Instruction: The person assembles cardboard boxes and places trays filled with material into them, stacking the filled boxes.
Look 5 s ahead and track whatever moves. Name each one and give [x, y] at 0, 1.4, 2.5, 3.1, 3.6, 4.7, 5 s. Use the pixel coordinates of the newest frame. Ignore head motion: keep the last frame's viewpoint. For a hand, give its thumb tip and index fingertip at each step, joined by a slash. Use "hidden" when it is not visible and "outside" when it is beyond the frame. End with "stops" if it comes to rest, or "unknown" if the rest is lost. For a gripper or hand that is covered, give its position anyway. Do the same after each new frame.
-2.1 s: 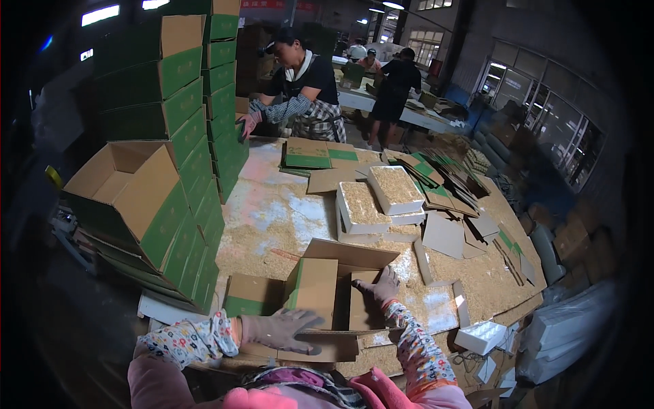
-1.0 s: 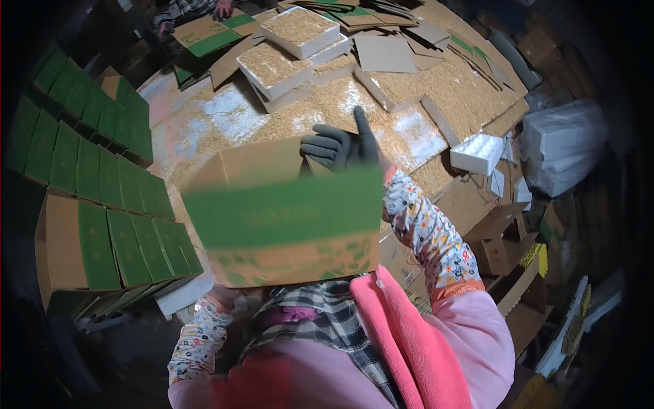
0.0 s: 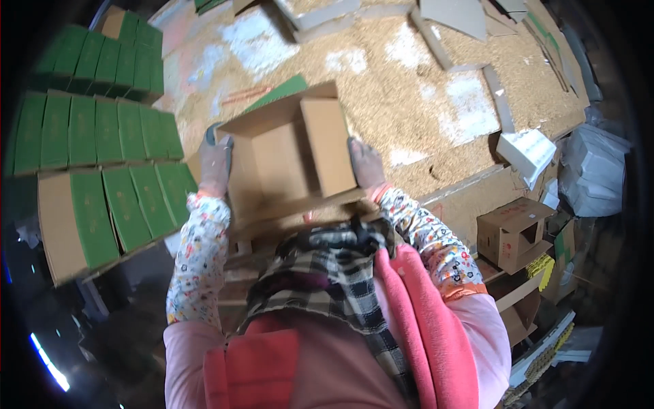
green and brown cardboard box: [286, 158] [313, 186] [289, 155] [289, 152] [267, 169] [282, 136] [47, 163]
white foam tray filled with husks: hidden [299, 124] [286, 164] [286, 164] [286, 164] hidden hidden
brown cardboard sheet: hidden hidden [454, 174] [389, 49] [282, 118] [272, 122] [60, 129]
left hand: [229, 141]/[220, 132] [241, 115]/[246, 101] [218, 141]/[212, 132] [230, 137]/[222, 130] [227, 126]/[215, 122] [191, 191]/[183, 170] [80, 283]/[75, 284]
right hand: [355, 156]/[353, 141] [343, 124]/[349, 110] [476, 174]/[475, 170] [387, 30]/[400, 21] [277, 164]/[275, 150] [336, 125]/[329, 117] [130, 135]/[135, 92]

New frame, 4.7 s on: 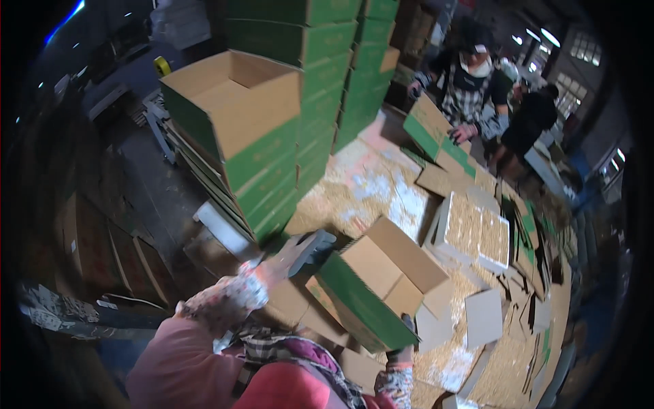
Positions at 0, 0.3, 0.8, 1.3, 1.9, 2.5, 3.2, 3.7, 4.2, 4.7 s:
green and brown cardboard box: [376, 286] [374, 122] [224, 79] stops
green and brown cardboard box: [301, 302] [301, 302] [301, 302] [368, 313] [462, 340] [442, 348] [457, 351] [436, 342] [449, 344] [441, 338]
brown cardboard sheet: [373, 268] [356, 99] hidden hidden hidden hidden hidden hidden hidden hidden
left hand: [310, 247]/[318, 228] [145, 116]/[142, 106] [198, 194]/[197, 186] [310, 298]/[303, 289] [417, 289]/[410, 281] [409, 358]/[421, 329] [393, 354]/[405, 334] [396, 288]/[409, 267] [406, 289]/[423, 271] [433, 290]/[438, 273]
right hand: [403, 312]/[400, 303] [421, 237]/[426, 208] [351, 232]/[352, 234] [383, 358]/[405, 355] [503, 355]/[505, 355] [445, 330]/[468, 317] [494, 361]/[475, 346] [478, 376]/[477, 381] [472, 389]/[466, 400] [479, 383]/[489, 371]

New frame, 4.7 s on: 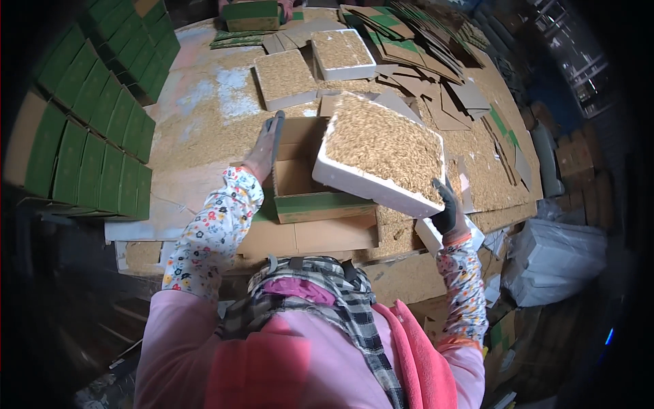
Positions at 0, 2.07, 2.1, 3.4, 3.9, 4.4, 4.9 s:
green and brown cardboard box: [307, 233] [307, 233] [307, 233] [307, 233] [317, 190] [208, 120] [295, 79]
left hand: [279, 133]/[277, 116] [292, 182]/[277, 184] [287, 179]/[272, 183] [133, 227]/[124, 228] [239, 200]/[246, 204] [290, 234]/[276, 214] [234, 210]/[224, 199]
right hand: [421, 199]/[426, 179] [350, 180]/[352, 174] [349, 177]/[349, 173] [317, 197]/[339, 177] [395, 212]/[396, 184] [215, 131]/[219, 134] [313, 95]/[321, 96]

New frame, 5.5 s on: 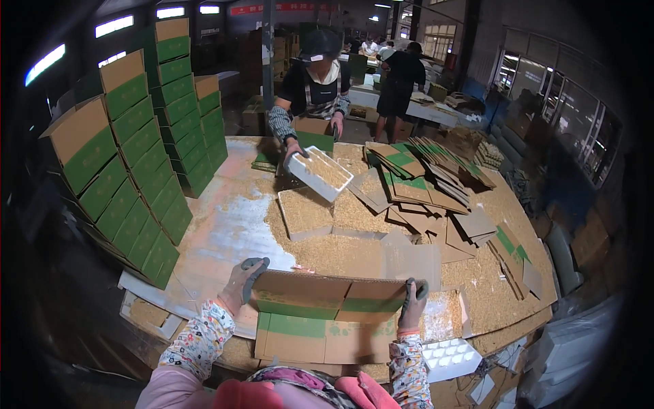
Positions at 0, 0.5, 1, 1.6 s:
green and brown cardboard box: [332, 294] [322, 311] [315, 303] [328, 305]
left hand: [260, 262]/[261, 262] [318, 349]/[320, 333] [280, 315]/[295, 303] [303, 247]/[304, 251]
right hand: [412, 287]/[423, 279] [355, 286]/[384, 269] [364, 322]/[381, 300] [368, 336]/[372, 328]

